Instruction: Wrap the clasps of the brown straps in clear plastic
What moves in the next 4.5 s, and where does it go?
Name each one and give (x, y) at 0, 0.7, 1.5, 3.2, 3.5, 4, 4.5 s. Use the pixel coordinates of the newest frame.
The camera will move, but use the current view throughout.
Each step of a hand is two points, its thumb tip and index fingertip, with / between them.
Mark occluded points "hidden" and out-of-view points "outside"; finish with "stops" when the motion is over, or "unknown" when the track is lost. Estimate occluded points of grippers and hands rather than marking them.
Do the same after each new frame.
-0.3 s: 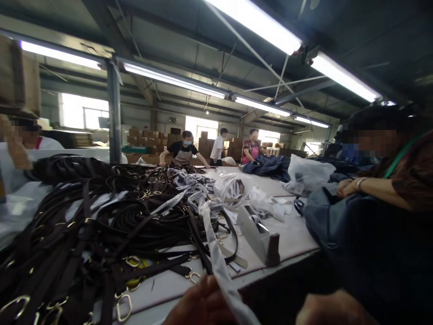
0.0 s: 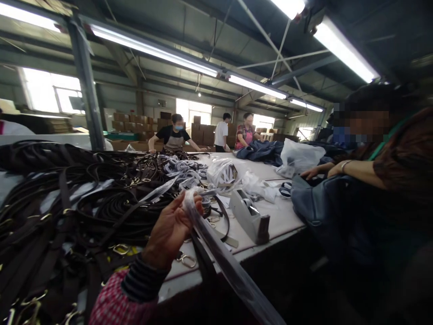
brown strap in clear plastic sleeve: (213, 244) (232, 277) (250, 235) (280, 219) (229, 218) (221, 242) (172, 177)
left hand: (185, 193)/(194, 192) (232, 236)/(240, 249) (210, 206)/(209, 223) (272, 236)/(271, 249) (238, 214)/(241, 218) (206, 256)/(196, 265) (157, 157)/(159, 179)

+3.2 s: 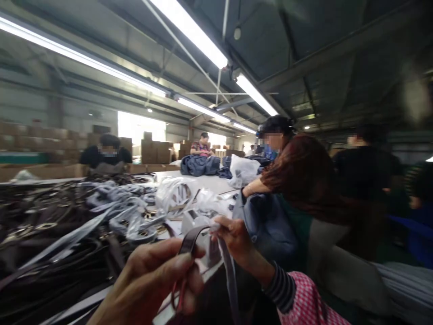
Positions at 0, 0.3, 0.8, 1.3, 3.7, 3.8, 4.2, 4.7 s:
brown strap in clear plastic sleeve: (213, 235) (165, 250) (153, 285) (67, 222) (125, 192) (108, 194) (75, 194) (20, 169)
left hand: (191, 259)/(198, 272) (174, 242)/(179, 246) (129, 315)/outside (32, 200)/(33, 232) (100, 189)/(102, 205) (92, 186)/(100, 196) (59, 176)/(71, 182) outside/(10, 137)
right hand: (208, 229)/(206, 234) (143, 319)/outside (142, 294)/(154, 284) (77, 229)/(71, 223) (129, 179)/(132, 181) (119, 183)/(120, 180) (87, 201)/(91, 197) (35, 237)/(37, 249)

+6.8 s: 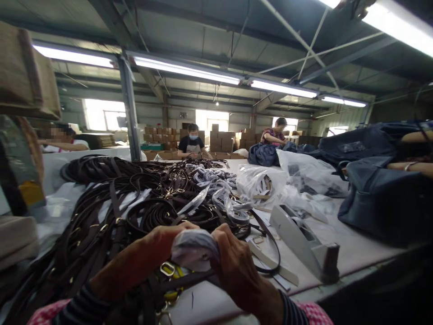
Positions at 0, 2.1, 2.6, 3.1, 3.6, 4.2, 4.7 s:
brown strap in clear plastic sleeve: (194, 248) hidden (217, 226) (213, 220) (218, 226) (218, 226) (222, 245)
white paper strip: (272, 264) (272, 264) (258, 251) (280, 227) (238, 239) (236, 247) (227, 253)
right hand: (210, 250)/(206, 249) (284, 262)/(284, 265) (276, 268)/(275, 263) (300, 227)/(296, 232) (240, 252)/(246, 254) (221, 234)/(226, 238) (239, 274)/(224, 270)

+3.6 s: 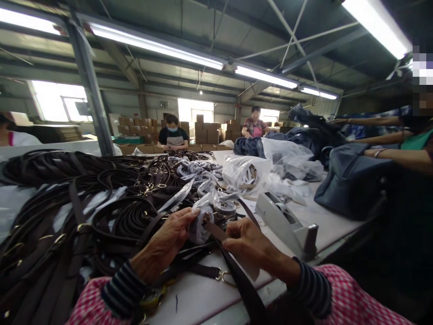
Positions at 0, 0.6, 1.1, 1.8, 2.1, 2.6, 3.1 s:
brown strap in clear plastic sleeve: (201, 222) (202, 221) (207, 242) (195, 255) (193, 260) (194, 254) (194, 255)
white paper strip: (222, 237) (220, 247) (209, 257) (198, 270) (195, 275) stops
left hand: (203, 212)/(202, 216) (205, 217)/(201, 227) (215, 237)/(206, 250) (203, 278)/(207, 282) (200, 266)/(206, 259) (206, 280)/(203, 275) (201, 279)/(203, 279)
right hand: (227, 246)/(232, 248) (206, 230)/(211, 234) (225, 270)/(209, 269) (211, 276)/(210, 286) (209, 272)/(209, 266) (206, 270)/(205, 271) (205, 264)/(207, 271)

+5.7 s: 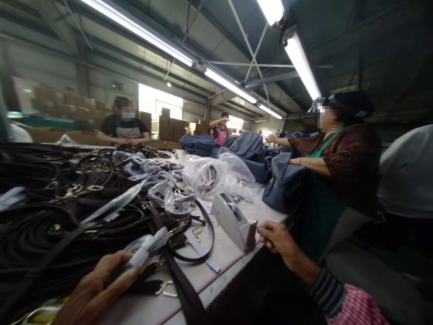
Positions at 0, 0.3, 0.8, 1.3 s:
brown strap in clear plastic sleeve: (143, 253) (136, 253) (132, 255) (132, 259)
piece of clear tape: (256, 227) (244, 243) (138, 266) (138, 263)
left hand: (137, 263)/(140, 263) (133, 266)/(138, 264) (130, 272)/(133, 272) (129, 270)/(131, 274)
right hand: (257, 228)/(263, 235) (242, 245)/(251, 256) (135, 261)/(150, 275) (135, 259)/(152, 273)

